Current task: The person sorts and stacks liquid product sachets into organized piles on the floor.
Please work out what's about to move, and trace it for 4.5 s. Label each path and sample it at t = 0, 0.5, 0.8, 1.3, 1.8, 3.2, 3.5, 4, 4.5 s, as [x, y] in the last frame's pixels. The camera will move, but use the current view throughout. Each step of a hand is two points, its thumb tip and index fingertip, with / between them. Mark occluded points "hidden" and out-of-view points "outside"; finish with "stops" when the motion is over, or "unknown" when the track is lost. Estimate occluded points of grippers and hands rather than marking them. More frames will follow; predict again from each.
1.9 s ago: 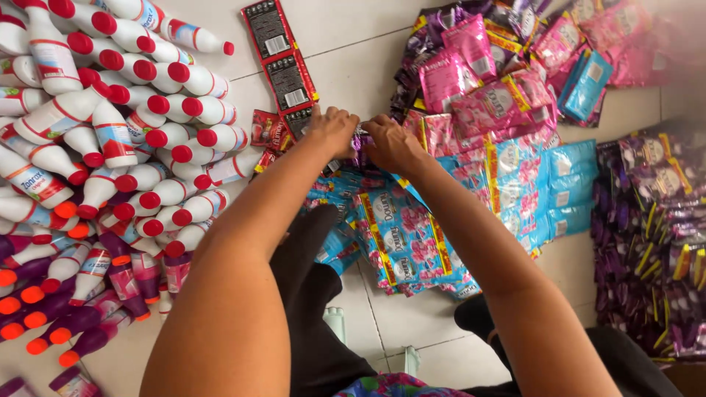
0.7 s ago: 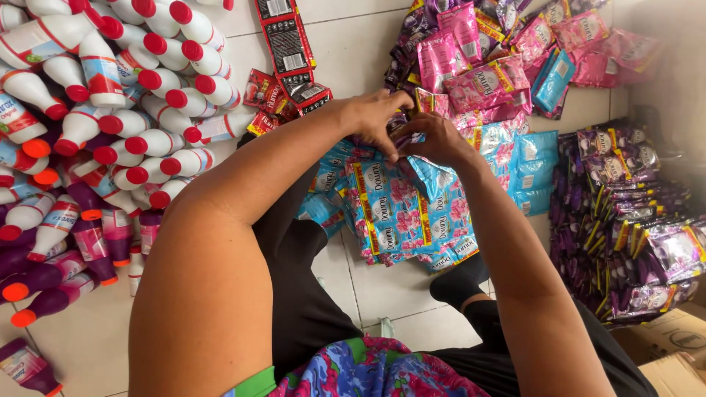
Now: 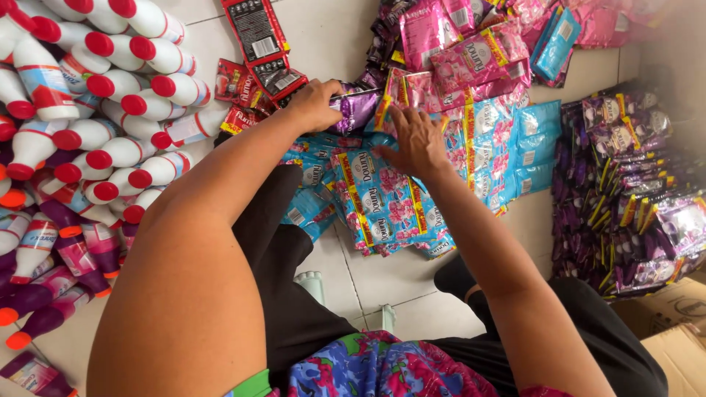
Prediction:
purple Downy sachet strip: [355, 109] [355, 113] [361, 112] [358, 116] [363, 117] outside outside [464, 215] [477, 230]
large blue floral Downy sachet sheet: [447, 182] [447, 182] [447, 182] [450, 218] [438, 229] stops
short blue Downy sachet strip: [388, 152] [388, 164] [391, 160] [371, 178] [378, 179] [425, 381] stops
shiny purple sachet strip: hidden hidden hidden hidden hidden hidden hidden [577, 288] [527, 338]
left hand: [340, 115]/[340, 90] [336, 127]/[335, 88] [346, 134]/[347, 94] [345, 125]/[341, 94] [354, 124]/[357, 95] outside outside [473, 208]/[472, 190] [509, 195]/[497, 196]
right hand: [378, 146]/[392, 109] [387, 164]/[397, 151] [390, 139]/[407, 116] [384, 213]/[391, 205] [371, 166]/[380, 143] [500, 341]/[498, 291] [565, 307]/[552, 268] [511, 273]/[511, 248] [484, 273]/[512, 226]

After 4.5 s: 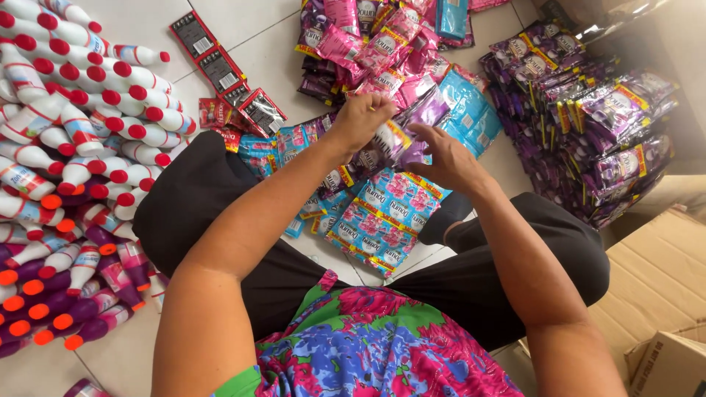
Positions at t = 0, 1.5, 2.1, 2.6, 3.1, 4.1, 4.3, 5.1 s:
purple Downy sachet strip: [388, 143] [435, 118] [418, 110] [421, 116] [426, 123] [343, 130] [363, 156] [433, 104]
left hand: [395, 107]/[393, 116] [420, 129]/[421, 124] [413, 109]/[410, 93] [416, 113]/[417, 78] [425, 108]/[426, 99] [282, 78]/[294, 69] [303, 104]/[315, 87] [401, 109]/[403, 101]
right hand: [405, 170]/[409, 129] [518, 83]/[461, 69] [452, 109]/[428, 116] [456, 114]/[452, 117] [422, 139]/[426, 106] [398, 149]/[395, 145] [416, 127]/[410, 120] [483, 84]/[477, 73]

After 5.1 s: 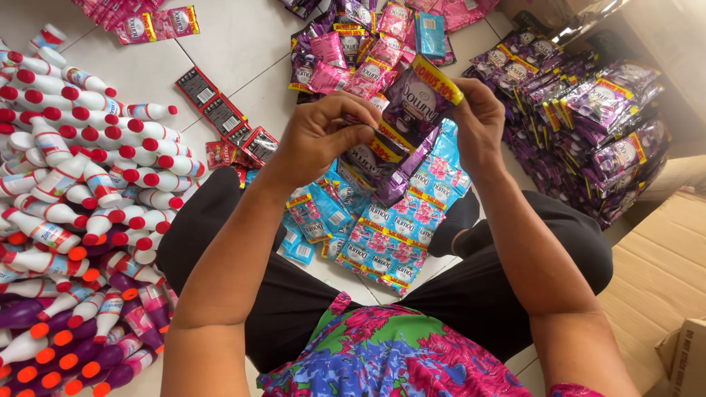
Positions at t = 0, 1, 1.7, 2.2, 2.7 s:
purple Downy sachet strip: [403, 121] [400, 128] [390, 143] [397, 138] [510, 70]
left hand: [368, 131]/[369, 124] [385, 119]/[384, 111] [391, 119]/[381, 112] [379, 109]/[375, 71] [469, 134]/[468, 83]
right hand: [451, 95]/[444, 86] [422, 124]/[418, 111] [400, 168]/[396, 111] [396, 143]/[400, 117] [534, 58]/[528, 52]

